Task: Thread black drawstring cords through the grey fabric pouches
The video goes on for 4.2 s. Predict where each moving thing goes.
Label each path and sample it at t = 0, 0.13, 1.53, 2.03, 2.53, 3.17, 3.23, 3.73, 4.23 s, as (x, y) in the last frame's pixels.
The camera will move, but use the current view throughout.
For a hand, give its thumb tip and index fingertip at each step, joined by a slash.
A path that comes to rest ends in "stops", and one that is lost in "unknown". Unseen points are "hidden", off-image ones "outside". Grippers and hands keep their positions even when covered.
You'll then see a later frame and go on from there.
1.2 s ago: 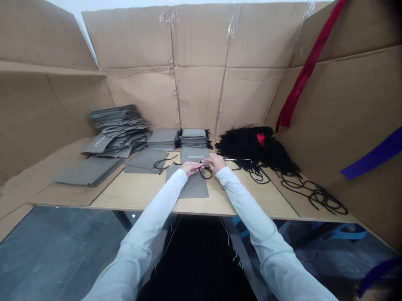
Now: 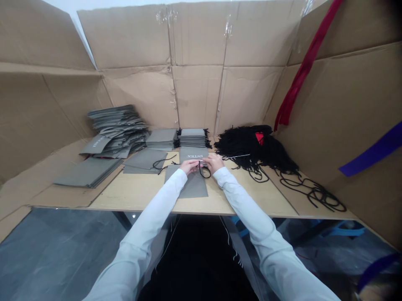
grey fabric pouch: (190, 181) (190, 181) (191, 182) (191, 182) (191, 182) (191, 184) (192, 184) (201, 155) (210, 161)
black drawstring cord: (205, 171) (205, 171) (201, 171) (202, 171) (207, 167) (209, 168) (210, 168) (205, 135) (217, 151)
long thin threading needle: (231, 156) (231, 156) hidden hidden (220, 164) (214, 164) (214, 164) (224, 144) (249, 151)
left hand: (200, 163)/(202, 161) (201, 163)/(202, 162) (196, 160)/(197, 159) (197, 159)/(197, 158) (198, 162)/(199, 162) (200, 171)/(198, 170) (202, 171)/(199, 171) (190, 142)/(187, 138) (204, 155)/(200, 150)
right hand: (205, 161)/(201, 160) (205, 162)/(202, 161) (197, 165)/(197, 163) (197, 164)/(199, 163) (206, 160)/(206, 160) (208, 166)/(209, 164) (208, 165)/(209, 163) (223, 144)/(222, 143) (218, 152)/(217, 151)

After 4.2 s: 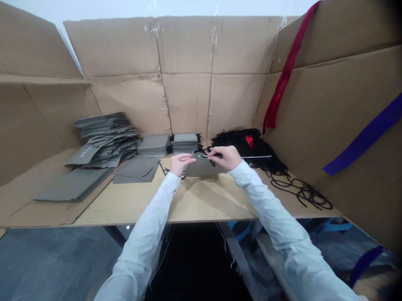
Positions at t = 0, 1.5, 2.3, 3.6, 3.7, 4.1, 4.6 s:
grey fabric pouch: (202, 167) (203, 172) (207, 175) (202, 166) (204, 163) (202, 145) (202, 151)
black drawstring cord: (209, 157) (207, 163) (208, 165) (203, 160) (202, 153) (199, 112) (197, 122)
long thin threading needle: (239, 156) (223, 122) (233, 134) (205, 134) (207, 126) (203, 96) (197, 113)
left hand: (195, 161)/(192, 157) (195, 169)/(193, 164) (197, 167)/(196, 163) (194, 160)/(196, 160) (193, 152)/(195, 152) (191, 116)/(192, 119) (192, 125)/(193, 127)
right hand: (209, 158)/(208, 157) (198, 155)/(201, 159) (203, 160)/(203, 160) (227, 95)/(229, 97) (225, 84)/(226, 87) (213, 80)/(217, 79) (193, 104)/(197, 102)

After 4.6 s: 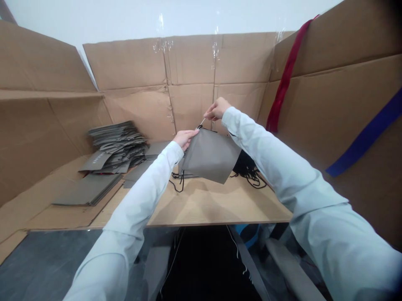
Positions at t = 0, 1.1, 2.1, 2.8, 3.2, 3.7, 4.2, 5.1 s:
grey fabric pouch: (209, 155) (213, 172) (212, 178) (214, 179) (216, 179) (220, 181) (212, 180) (219, 177)
black drawstring cord: (204, 128) (180, 179) (187, 180) (187, 180) (188, 180) (189, 182) (187, 176) (192, 172)
long thin threading needle: (203, 120) (186, 169) (190, 168) (191, 169) (193, 171) (195, 175) (190, 174) (195, 168)
left hand: (199, 131)/(200, 133) (184, 162)/(185, 166) (190, 168)/(187, 167) (193, 171)/(189, 167) (195, 170)/(194, 170) (197, 175)/(195, 174) (188, 169)/(188, 169) (191, 175)/(191, 171)
right hand: (200, 112)/(203, 110) (218, 148)/(221, 145) (223, 160)/(226, 158) (225, 159)/(227, 157) (226, 159)/(228, 156) (228, 160)/(229, 156) (222, 161)/(224, 159) (231, 159)/(234, 157)

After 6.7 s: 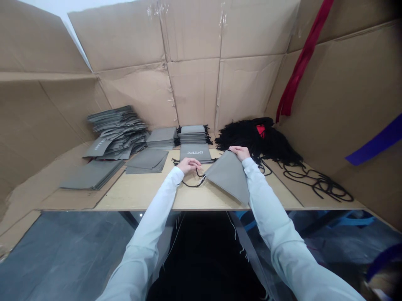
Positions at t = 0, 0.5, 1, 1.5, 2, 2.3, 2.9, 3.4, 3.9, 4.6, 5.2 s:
grey fabric pouch: (229, 175) (227, 172) (226, 171) (218, 171) stops
black drawstring cord: (194, 182) (194, 178) (193, 173) (187, 170) (184, 172) (186, 173) (185, 173) (187, 171) stops
long thin threading needle: (203, 177) (202, 168) (201, 165) (192, 157) (189, 160) stops
left hand: (197, 170)/(200, 166) (202, 169)/(204, 172) (200, 168)/(200, 168) (191, 157)/(191, 156) (185, 161)/(187, 159) (186, 163)/(189, 162) (184, 163)/(187, 161) (183, 164)/(186, 159) (184, 161)/(185, 157) (188, 162)/(187, 160) (188, 159)/(187, 158)
right hand: (228, 148)/(229, 148) (233, 144)/(233, 145) (236, 143)/(236, 143) (229, 147)/(230, 147) (227, 150)/(228, 151) (229, 149)/(229, 150) (227, 152)/(229, 152) (231, 149)/(232, 148) stops

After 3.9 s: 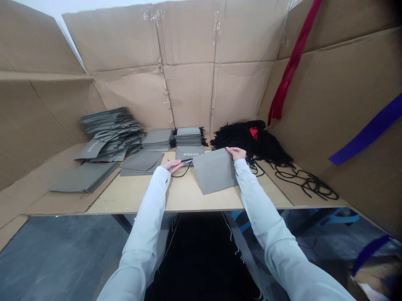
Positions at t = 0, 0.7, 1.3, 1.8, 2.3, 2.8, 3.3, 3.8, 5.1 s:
black drawstring cord: (183, 172) (184, 172) (183, 171) (183, 172) (184, 171) (182, 171) (183, 171) (183, 169) (184, 160)
left hand: (179, 162)/(181, 159) (184, 163)/(183, 162) (183, 161)/(183, 160) (180, 163)/(179, 160) (180, 161)/(179, 159) (179, 162)/(178, 158) (182, 160)/(182, 157) (179, 159)/(178, 157) (164, 158)/(166, 158)
right hand: (226, 147)/(229, 149) (225, 146)/(225, 149) (225, 148)/(225, 150) (226, 149)/(228, 151) (229, 144)/(230, 149) (223, 150)/(226, 148) (221, 156)/(223, 146) (224, 153)/(225, 145) (224, 153)/(225, 145)

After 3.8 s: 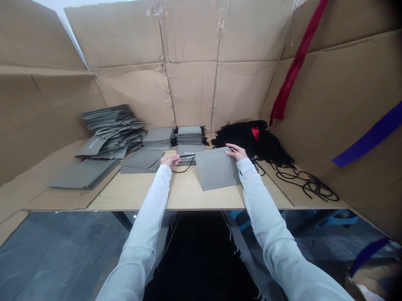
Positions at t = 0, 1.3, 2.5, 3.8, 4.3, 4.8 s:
black drawstring cord: (184, 167) (185, 159) (187, 159) (185, 161) stops
left hand: (180, 157)/(179, 156) (165, 156)/(167, 156) (184, 151)/(184, 155) (183, 151)/(183, 154) (186, 155)/(184, 154) (188, 153)/(187, 156)

